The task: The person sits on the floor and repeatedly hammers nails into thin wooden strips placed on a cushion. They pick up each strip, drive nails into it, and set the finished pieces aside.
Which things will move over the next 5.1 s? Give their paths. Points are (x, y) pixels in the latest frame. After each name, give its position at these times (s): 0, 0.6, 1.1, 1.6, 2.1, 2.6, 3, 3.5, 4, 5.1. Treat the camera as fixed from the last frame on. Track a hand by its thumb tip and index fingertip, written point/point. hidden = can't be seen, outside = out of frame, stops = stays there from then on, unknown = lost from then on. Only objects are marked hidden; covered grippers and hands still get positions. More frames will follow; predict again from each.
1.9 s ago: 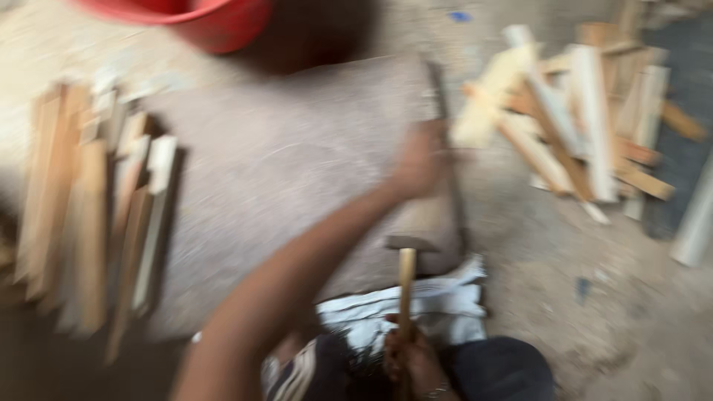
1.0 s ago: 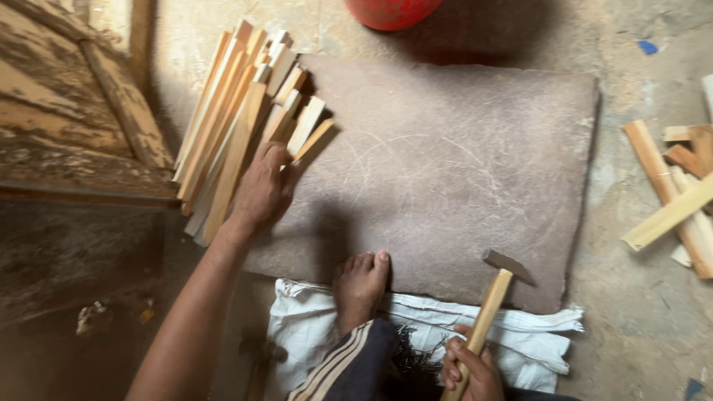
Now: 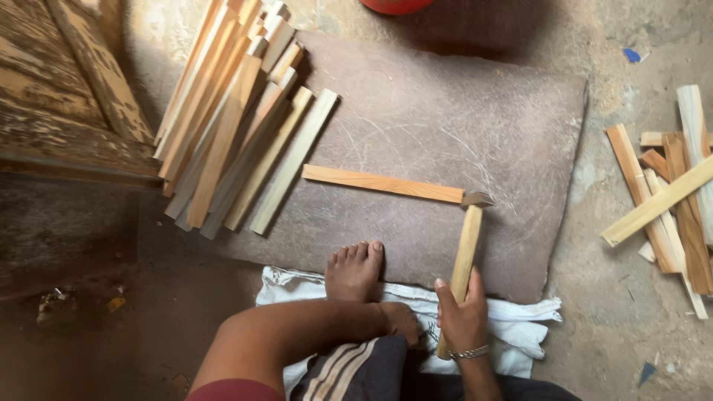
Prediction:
hammer with wooden handle: (465, 258) (479, 307) (474, 304) (478, 308) (484, 310) (481, 308) (462, 241) (454, 249) (482, 316) (471, 271)
orange wooden strip: (382, 184) (382, 184) (382, 184) (371, 180) (368, 182) (365, 183) (357, 182) (364, 184) (411, 179) (372, 181)
left hand: (401, 346)/(405, 344) (421, 325)/(418, 320) (436, 186)/(431, 188) (439, 186)/(437, 187) (437, 187)/(439, 184) (438, 191)/(441, 186) (436, 194)/(440, 155) (426, 194)/(438, 151) (472, 189)/(470, 172) (392, 347)/(392, 344)
right hand: (437, 282)/(464, 264) (456, 330)/(470, 310) (450, 325)/(464, 301) (461, 327)/(465, 300) (487, 326)/(476, 299) (467, 320)/(492, 291) (444, 266)/(472, 234) (441, 277)/(463, 249) (462, 333)/(493, 312) (451, 291)/(480, 267)

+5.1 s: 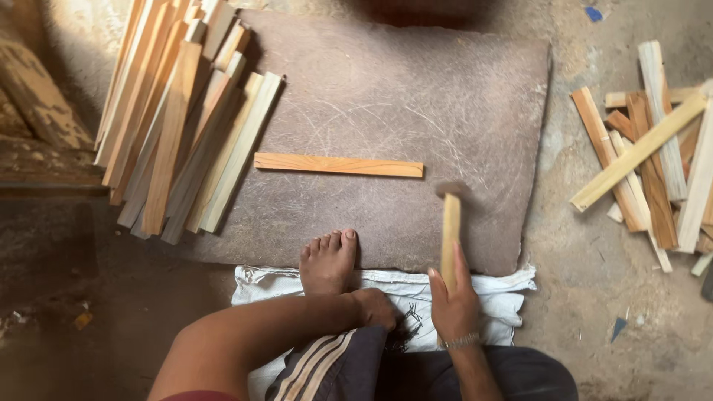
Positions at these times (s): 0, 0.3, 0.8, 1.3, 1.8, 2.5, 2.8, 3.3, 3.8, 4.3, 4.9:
hammer with wooden handle: (450, 247) (448, 246) (464, 287) (458, 284) (458, 287) (462, 227) (470, 217) (467, 248) (443, 295) (452, 287) (451, 291)
orange wooden strip: (339, 165) (339, 165) (339, 165) (336, 159) (336, 163) (336, 163) (335, 163) (340, 166) (461, 135) (526, 144) (709, 169)
pale cream wooden strip: (242, 153) (242, 153) (242, 153) (242, 153) (242, 153) (242, 153) (242, 153) (242, 153) (242, 153) (242, 153) (299, 144)
left hand: (379, 328)/(379, 324) (383, 335)/(385, 332) (406, 259)/(414, 257) (414, 163)/(417, 164) (412, 162)/(413, 162) (414, 171)/(414, 130) (409, 170)/(409, 125) (400, 172)/(409, 136) (422, 151)/(411, 158) (329, 181)/(320, 156) (282, 163)/(287, 163)
right hand: (431, 269)/(458, 242) (429, 267)/(454, 237) (446, 307)/(473, 276) (439, 306)/(467, 276) (441, 310)/(469, 278) (437, 257)/(467, 229) (452, 261)/(477, 231) (445, 278)/(477, 253) (427, 317)/(451, 289) (434, 311)/(461, 282) (436, 310)/(460, 281)

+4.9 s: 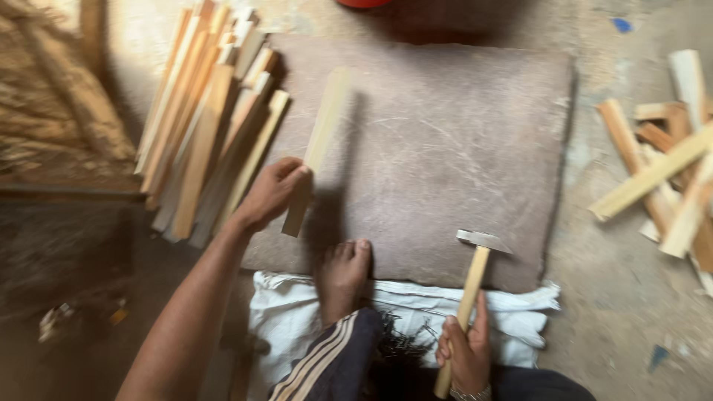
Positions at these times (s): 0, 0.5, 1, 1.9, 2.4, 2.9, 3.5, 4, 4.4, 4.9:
hammer with wooden handle: (468, 301) (488, 296) (476, 257) (472, 286) (475, 287) (474, 286) (466, 240) (476, 244) (492, 313) (494, 295)
pale cream wooden strip: (316, 151) (376, 180) (376, 180) (376, 180) (375, 177) (368, 176) (365, 178) (366, 179) (396, 178) (365, 178)
left hand: (303, 170)/(307, 171) (374, 237)/(384, 220) (411, 355)/(409, 348) (441, 189)/(439, 191) (439, 179)/(446, 178) (443, 183)/(447, 180) (441, 190)/(445, 147) (431, 192)/(444, 151) (461, 187)/(456, 171) (309, 170)/(287, 154)
right hand: (451, 320)/(478, 291) (463, 312)/(501, 293) (453, 281)/(490, 254) (450, 307)/(485, 279) (453, 310)/(488, 283) (452, 306)/(486, 278) (453, 276)/(477, 244) (456, 277)/(486, 250) (470, 324)/(507, 303) (470, 310)/(507, 288)

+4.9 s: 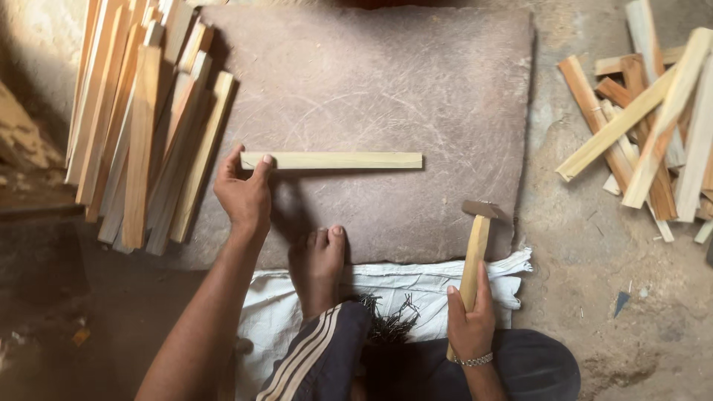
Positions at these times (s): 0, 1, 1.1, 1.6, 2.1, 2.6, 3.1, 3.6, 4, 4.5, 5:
hammer with wooden handle: (472, 267) (448, 248) (447, 253) (452, 271) (451, 268) (448, 267) (448, 261) (428, 208) (432, 227) (450, 292) (430, 270)
pale cream wooden strip: (332, 160) (322, 161) (322, 161) (322, 161) (322, 161) (318, 157) (317, 159) (313, 154) (322, 162) (327, 161) (620, 148)
left hand: (269, 157)/(242, 140) (384, 325)/(384, 321) (398, 333)/(401, 325) (380, 322)/(391, 323) (393, 159)/(393, 159) (397, 151)/(401, 148) (401, 154)/(403, 148) (398, 162)/(393, 114) (389, 158)/(392, 116) (338, 172)/(343, 156) (543, 133)/(539, 103)
right hand: (450, 284)/(484, 259) (428, 273)/(456, 243) (429, 277)/(457, 245) (432, 292)/(460, 262) (430, 290)/(460, 260) (429, 291)/(457, 263) (428, 285)/(458, 252) (416, 246)/(437, 208) (423, 251)/(440, 225) (432, 316)/(459, 282) (419, 300)/(436, 268)

